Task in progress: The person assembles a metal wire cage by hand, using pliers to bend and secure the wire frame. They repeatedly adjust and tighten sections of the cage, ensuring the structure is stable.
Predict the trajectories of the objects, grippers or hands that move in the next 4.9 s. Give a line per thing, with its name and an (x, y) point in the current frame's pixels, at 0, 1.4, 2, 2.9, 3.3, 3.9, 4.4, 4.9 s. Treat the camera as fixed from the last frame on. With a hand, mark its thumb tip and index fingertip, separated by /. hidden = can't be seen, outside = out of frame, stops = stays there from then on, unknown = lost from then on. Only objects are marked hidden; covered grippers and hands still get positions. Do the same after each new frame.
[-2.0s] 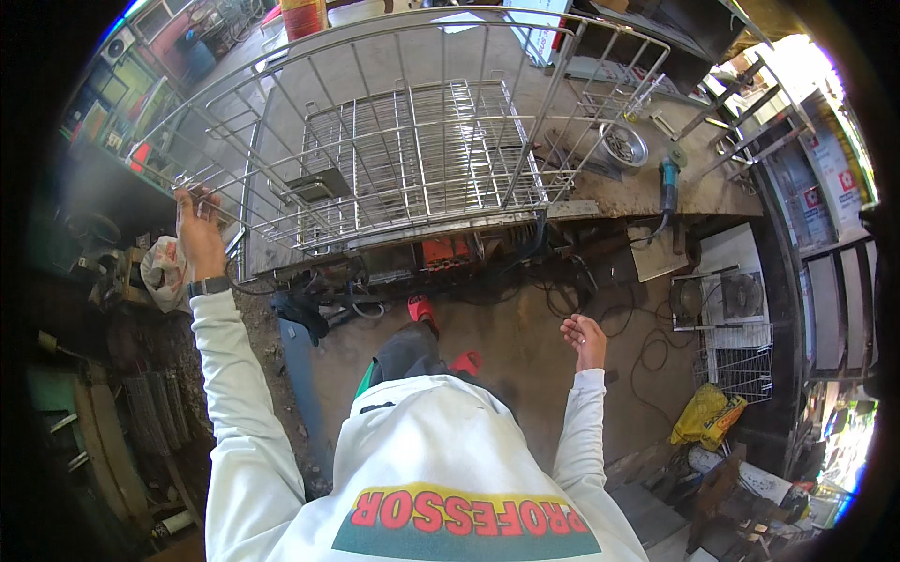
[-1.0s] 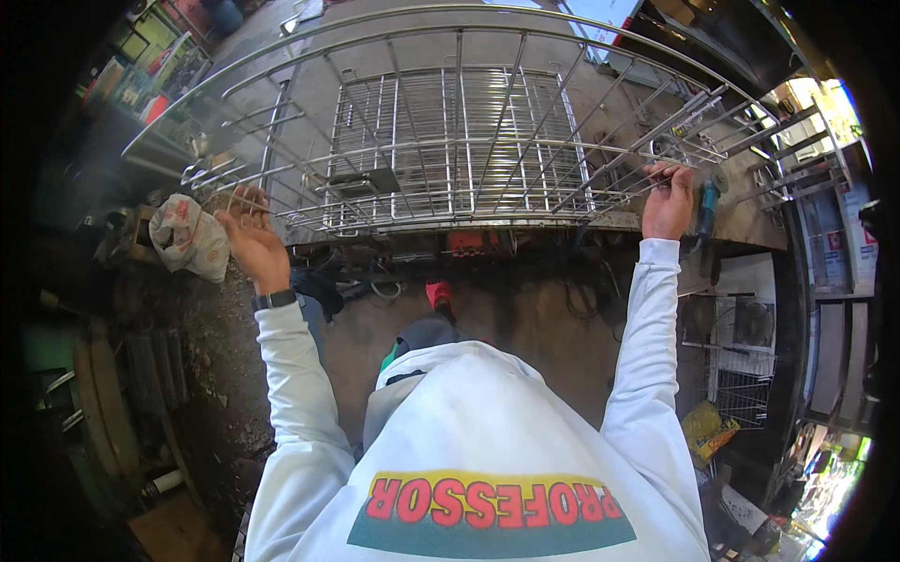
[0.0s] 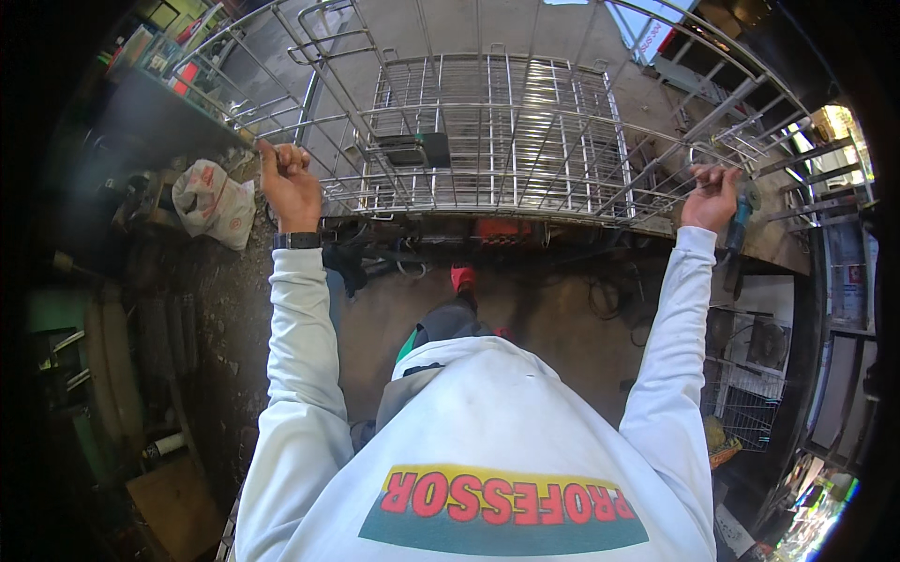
folding wire cage: (485, 129) (507, 122) (495, 129) (531, 135) (534, 87) (421, 40) (417, 87) (425, 79)
left hand: (257, 149)/(277, 160) (268, 126)/(285, 138) (367, 127)/(361, 140) (495, 88)/(473, 86) (471, 43)/(440, 52) (296, 54)/(308, 70) (409, 184)/(428, 183) (444, 167)/(456, 172)
right hand: (738, 170)/(718, 172) (721, 148)/(698, 161) (623, 157)/(625, 165) (553, 230)/(536, 239) (553, 221)/(546, 225) outside (382, 28)/(418, 39) (435, 37)/(444, 36)

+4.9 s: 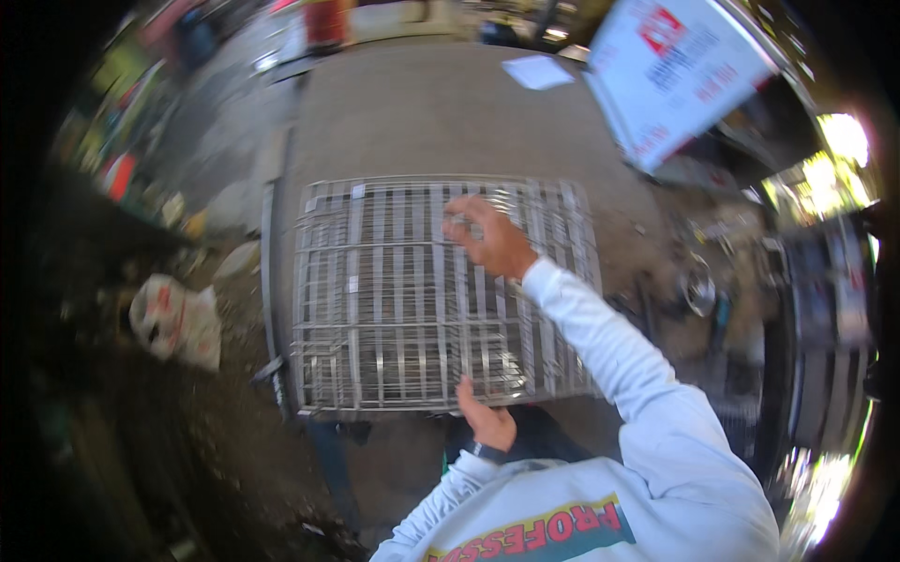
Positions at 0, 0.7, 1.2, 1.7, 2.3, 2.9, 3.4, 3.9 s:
folding wire cage: (439, 295) (499, 276) (555, 227) stops
flat wire grid panel: (732, 424) (732, 424) (732, 424) (732, 424) (732, 424) (729, 404) (723, 405) (733, 416)
left hand: (463, 378)/(472, 371) (475, 350)/(459, 333) (637, 401)/(633, 399) (763, 432)/(756, 442) (724, 370)/(716, 366) (711, 477)/(704, 479) (696, 495)/(687, 497) (686, 496)/(677, 496)
right hand: (447, 230)/(450, 209) (520, 534)/(517, 537) (624, 519)/(629, 513) (755, 436)/(762, 428) (744, 422)/(740, 423) (739, 413)/(742, 410) (737, 410)/(739, 408) (745, 434)/(742, 436)

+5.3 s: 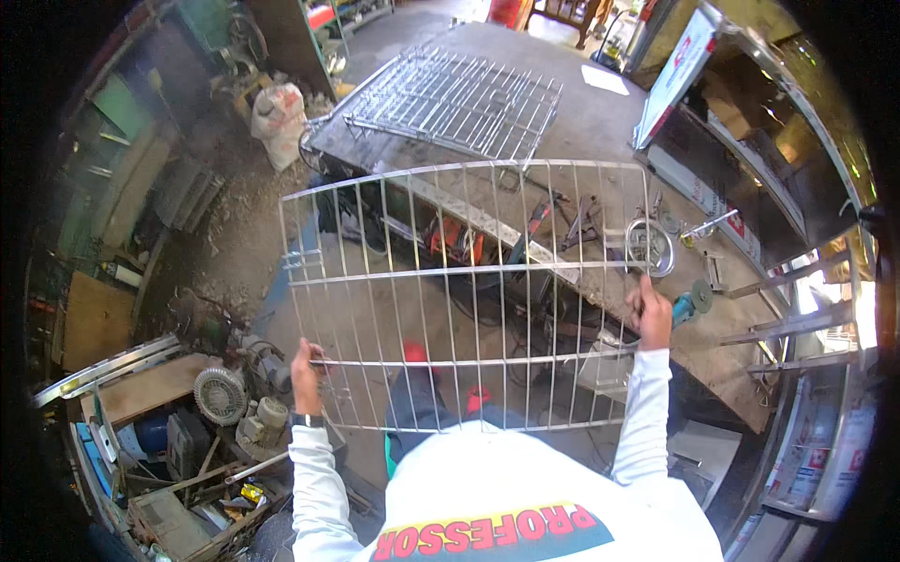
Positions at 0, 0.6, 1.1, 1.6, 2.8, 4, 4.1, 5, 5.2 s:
flat wire grid panel: (467, 298) (427, 165) (452, 111) (455, 113) (463, 106) stops
left hand: (304, 339)/(324, 351) (305, 170)/(314, 170) (349, 98)/(355, 101) (371, 99)/(372, 101) (452, 149)/(461, 149) stops
right hand: (644, 278)/(635, 302) (577, 188)/(572, 192) (564, 129)/(562, 136) (561, 135)/(565, 142) (528, 183)/(523, 190) (527, 189)/(522, 188) (527, 190)/(522, 188) (525, 182)/(521, 190) (526, 180)/(523, 190)

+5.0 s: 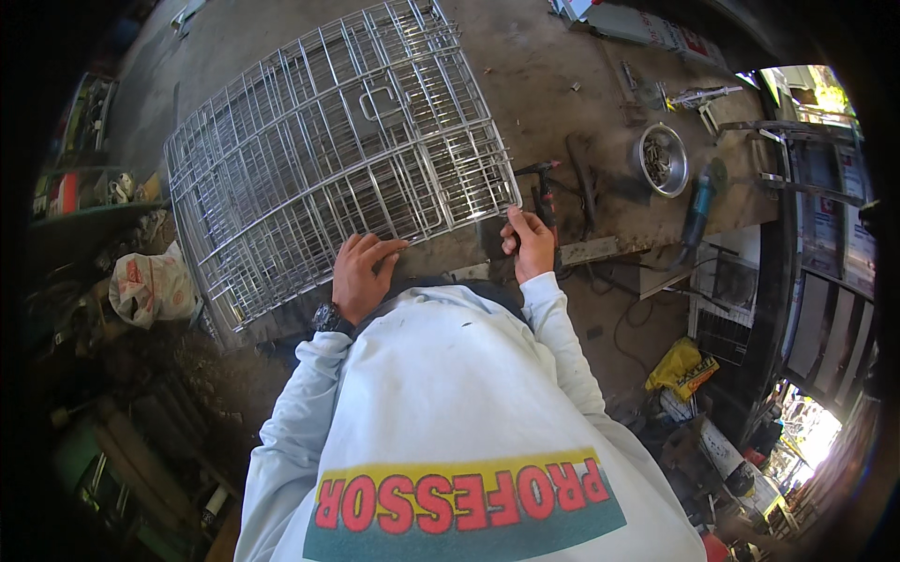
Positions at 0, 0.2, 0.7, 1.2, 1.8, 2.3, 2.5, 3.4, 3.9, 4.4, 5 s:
flat wire grid panel: (340, 162) (338, 163) (344, 161) (345, 161) (340, 162) (334, 159) (327, 168) (331, 172) (350, 161) (358, 172) (359, 194)
left hand: (394, 256)/(403, 244) (393, 255)/(402, 243) (394, 254)/(403, 243) (393, 253)/(401, 243) (394, 253)/(400, 242) (392, 252)/(391, 245) (392, 253)/(390, 246) (395, 256)/(391, 246) (403, 256)/(392, 250) (407, 265)/(397, 259) (405, 273)/(396, 260)
right hand: (513, 206)/(515, 220) (512, 205)/(520, 222) (519, 214)/(509, 214) (515, 213)/(511, 218) (521, 223)/(527, 205) (513, 217)/(509, 212) (515, 220)/(514, 214) (521, 216)/(516, 203) (518, 221)/(515, 209) (518, 221)/(513, 211) (561, 207)/(576, 178)

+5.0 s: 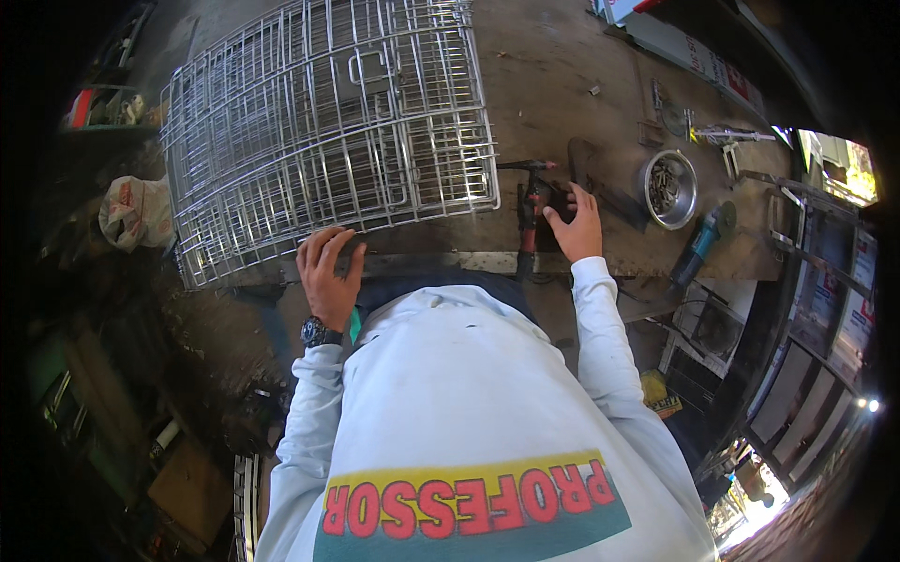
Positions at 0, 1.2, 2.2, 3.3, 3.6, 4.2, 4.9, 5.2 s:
long rusty pliers: (579, 169) (550, 288) (510, 285) (506, 270) stops
left hand: (358, 247)/(350, 233) (568, 289)/(556, 296) (525, 297)/(527, 274) (524, 285)/(517, 270) (527, 281)/(518, 270) (519, 295)/(506, 283) (518, 298)/(501, 276) (512, 286)/(495, 259)
right hand: (543, 210)/(567, 183) (539, 335)/(521, 300) (500, 359)/(513, 295) (488, 346)/(499, 288) (489, 344)/(497, 298) (485, 346)/(493, 305) (482, 344)/(487, 297) (478, 308)/(490, 278)

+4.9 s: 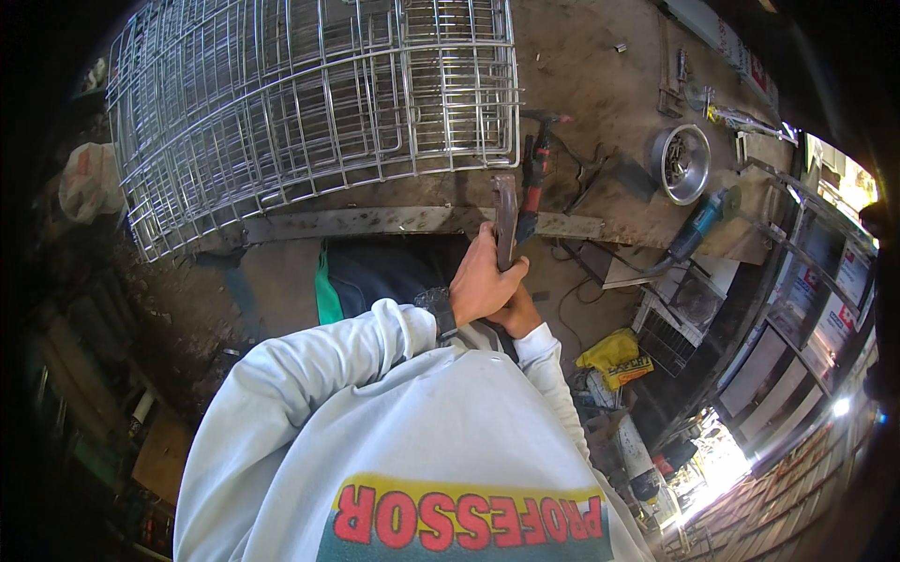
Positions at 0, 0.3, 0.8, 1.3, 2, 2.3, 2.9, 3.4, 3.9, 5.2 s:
long rusty pliers: (503, 232) (503, 226) (496, 218) (497, 220) (510, 227) (521, 237) (529, 245) (538, 235) stops
left hand: (522, 263)/(502, 236) (514, 247)/(494, 215) (510, 242)/(488, 210) (509, 241)/(490, 216) (522, 256)/(493, 236) (542, 263)/(512, 242) (552, 265)/(532, 249) (556, 246)/(539, 239) (559, 250)/(539, 242) (560, 271)/(545, 271)
right hand: (476, 310)/(482, 256) (470, 268)/(484, 233) (463, 267)/(475, 230) (463, 264)/(483, 221) (488, 290)/(499, 249) (505, 308)/(506, 289) (531, 317)/(541, 309) (537, 306)/(538, 271) (536, 313)/(535, 269) (522, 344)/(519, 298)

